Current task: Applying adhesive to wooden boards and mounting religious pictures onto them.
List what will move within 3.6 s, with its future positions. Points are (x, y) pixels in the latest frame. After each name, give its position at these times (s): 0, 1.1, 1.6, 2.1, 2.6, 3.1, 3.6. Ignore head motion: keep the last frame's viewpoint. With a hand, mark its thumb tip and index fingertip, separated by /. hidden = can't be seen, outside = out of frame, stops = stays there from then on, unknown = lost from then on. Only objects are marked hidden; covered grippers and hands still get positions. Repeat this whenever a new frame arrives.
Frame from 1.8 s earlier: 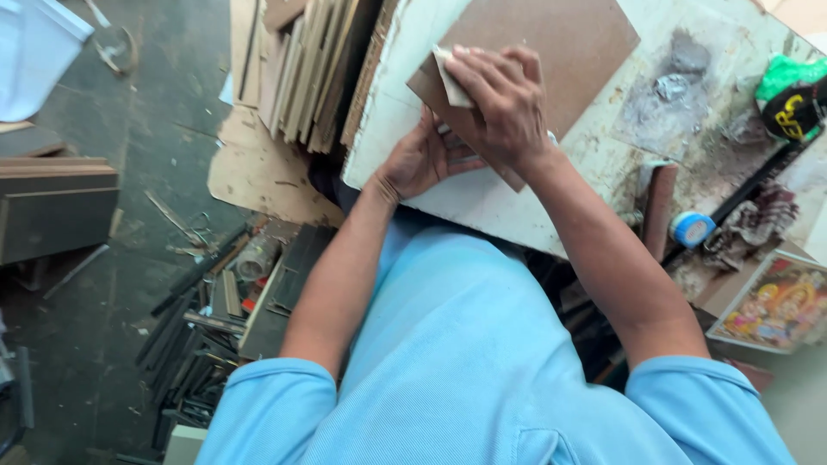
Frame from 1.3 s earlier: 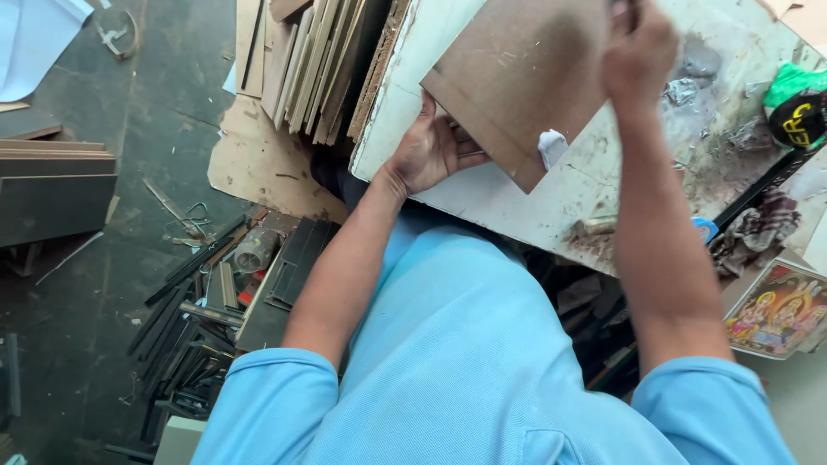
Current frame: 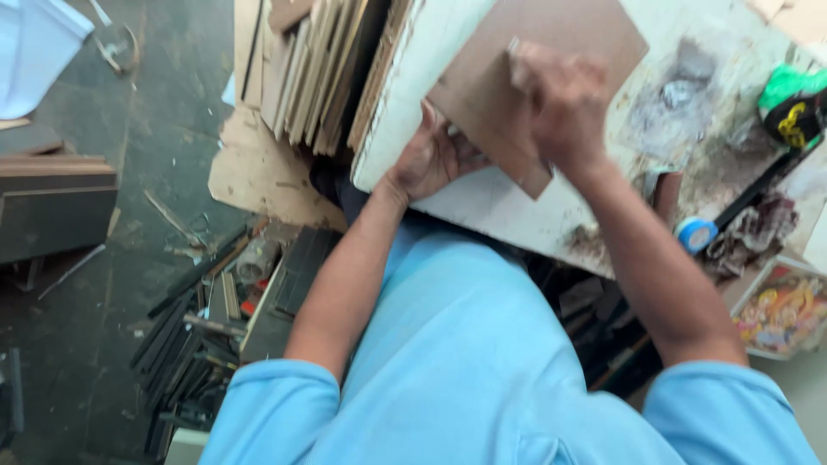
brown wooden board: (536, 71) (547, 66) (562, 52) (556, 66) (543, 71) (535, 73) (532, 71)
flat metal glue scraper: (519, 65) (653, 5) (485, 70) (570, 47) (621, 45) (604, 61) (625, 56)
left hand: (422, 93)/(483, 95) (420, 93)/(486, 100) (430, 90)/(492, 98) (430, 97)/(492, 107) (438, 100)/(488, 109) (441, 104)/(479, 103) (443, 106)/(477, 100)
right hand: (535, 76)/(526, 47) (646, 9)/(646, 1) (514, 66)/(499, 45) (592, 67)/(596, 47) (622, 58)/(616, 48) (611, 74)/(607, 64) (633, 75)/(626, 63)

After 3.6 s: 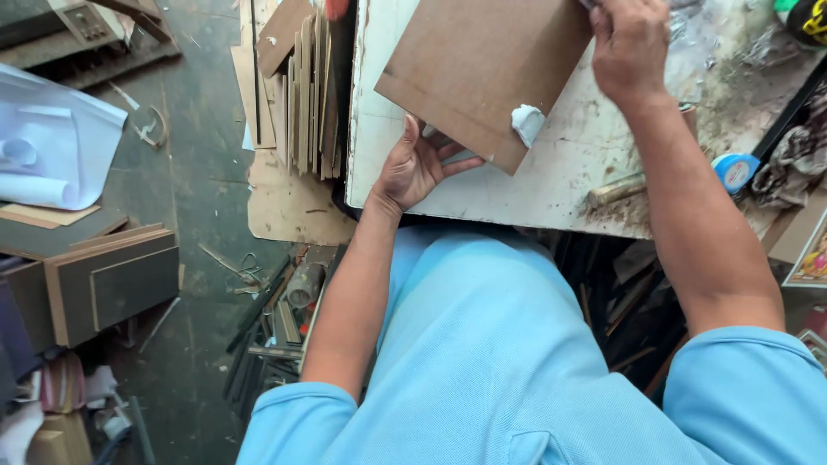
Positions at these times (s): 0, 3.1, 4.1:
brown wooden board: (488, 54) (498, 67) (502, 39)
left hand: (407, 116)/(446, 98) (446, 110)/(460, 92) (461, 124)/(461, 125)

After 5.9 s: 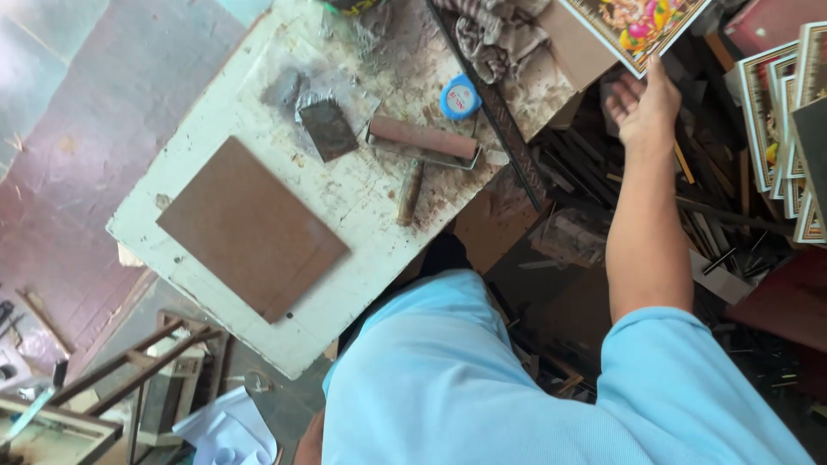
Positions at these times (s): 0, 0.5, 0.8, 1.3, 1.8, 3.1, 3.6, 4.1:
colourful religious picture: (636, 15) (544, 123) (467, 213) (270, 443) (147, 456) (239, 248) stops
left hand: (322, 460)/(321, 431) (341, 398)/(328, 350) (239, 352)/(242, 341) (130, 427)/(119, 379) (86, 399)/(97, 382) unknown

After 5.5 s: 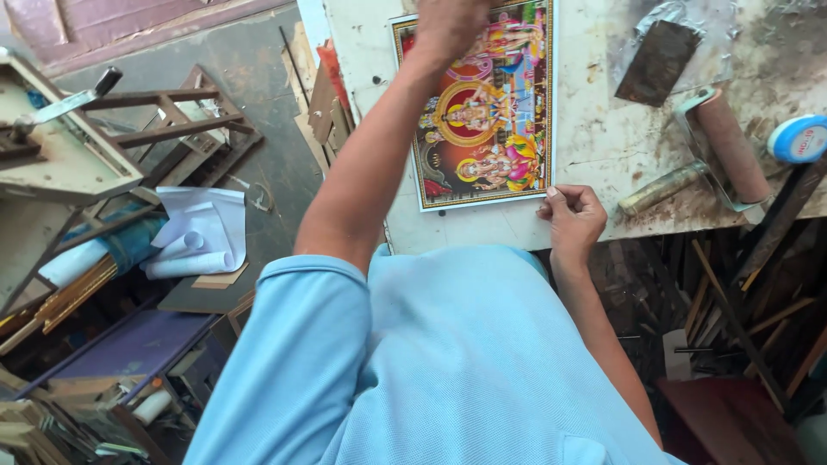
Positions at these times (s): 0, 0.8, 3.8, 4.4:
colourful religious picture: (478, 106) (484, 113) (406, 132) (406, 132)
hand roller with wooden handle: (726, 150) (726, 150) (632, 170) (491, 160)
left hand: outside/(479, 3) (442, 196)/(407, 199) (362, 425)/(367, 406) (338, 46)/(309, 21)
right hand: (552, 187)/(555, 189) (555, 182)/(561, 185) (671, 181)/(693, 171) (448, 156)/(458, 159)

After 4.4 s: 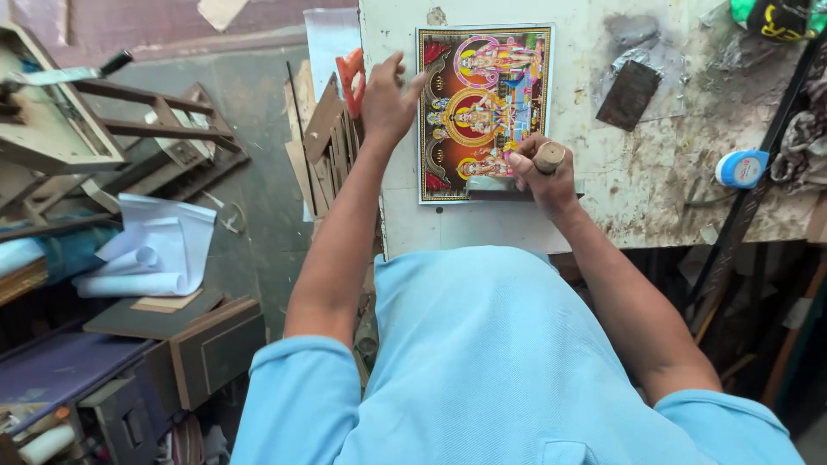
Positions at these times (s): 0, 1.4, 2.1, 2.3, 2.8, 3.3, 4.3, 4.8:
colourful religious picture: (483, 114) (483, 114) (483, 114) (492, 107) (487, 98) (504, 113) (504, 115) (517, 113)
hand roller with wooden handle: (519, 189) (527, 198) (523, 199) (517, 180) (516, 47) (508, 191) (511, 73) (498, 144)
left hand: (423, 73)/(401, 53) (429, 92)/(422, 68) (445, 173)/(432, 140) (450, 174)/(433, 142) (447, 172)/(428, 144) (448, 164)/(438, 135) (444, 164)/(432, 137) (437, 169)/(422, 141)
right hand: (510, 160)/(516, 164) (524, 160)/(527, 167) (514, 169)/(519, 180) (510, 144)/(516, 152) outside/(528, 14) (518, 156)/(525, 161) (522, 36)/(521, 58) (501, 105)/(507, 106)

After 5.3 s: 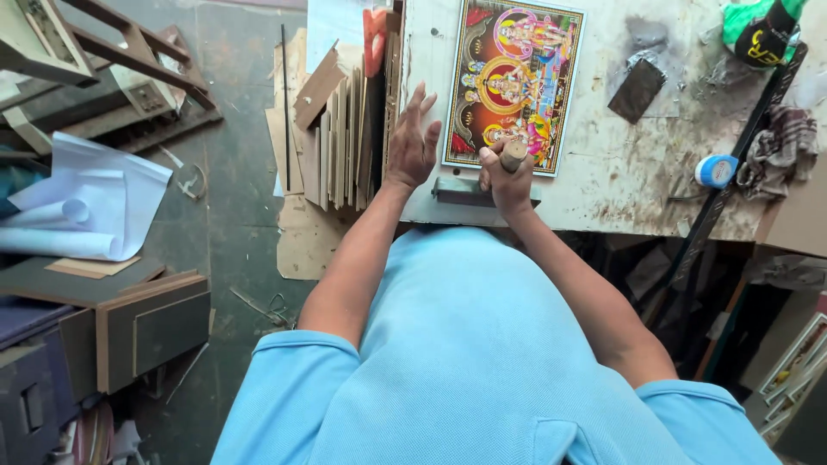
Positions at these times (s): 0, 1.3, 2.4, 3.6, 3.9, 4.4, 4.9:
hand roller with wooden handle: (483, 194) hidden (567, 228) (663, 187) (687, 177) (665, 206) (665, 206)
checkered cloth rag: (778, 152) (778, 152) (778, 152) (778, 152) (778, 152) (775, 162) (772, 171)
left hand: (438, 121)/(417, 82) (492, 156)/(465, 84) (484, 139)/(459, 91) (486, 143)/(469, 101) (484, 136)/(469, 92) (453, 136)/(434, 89) (452, 146)/(438, 103)
right hand: (484, 151)/(491, 157) (487, 33)/(492, 39) (558, 183)/(562, 194) unknown

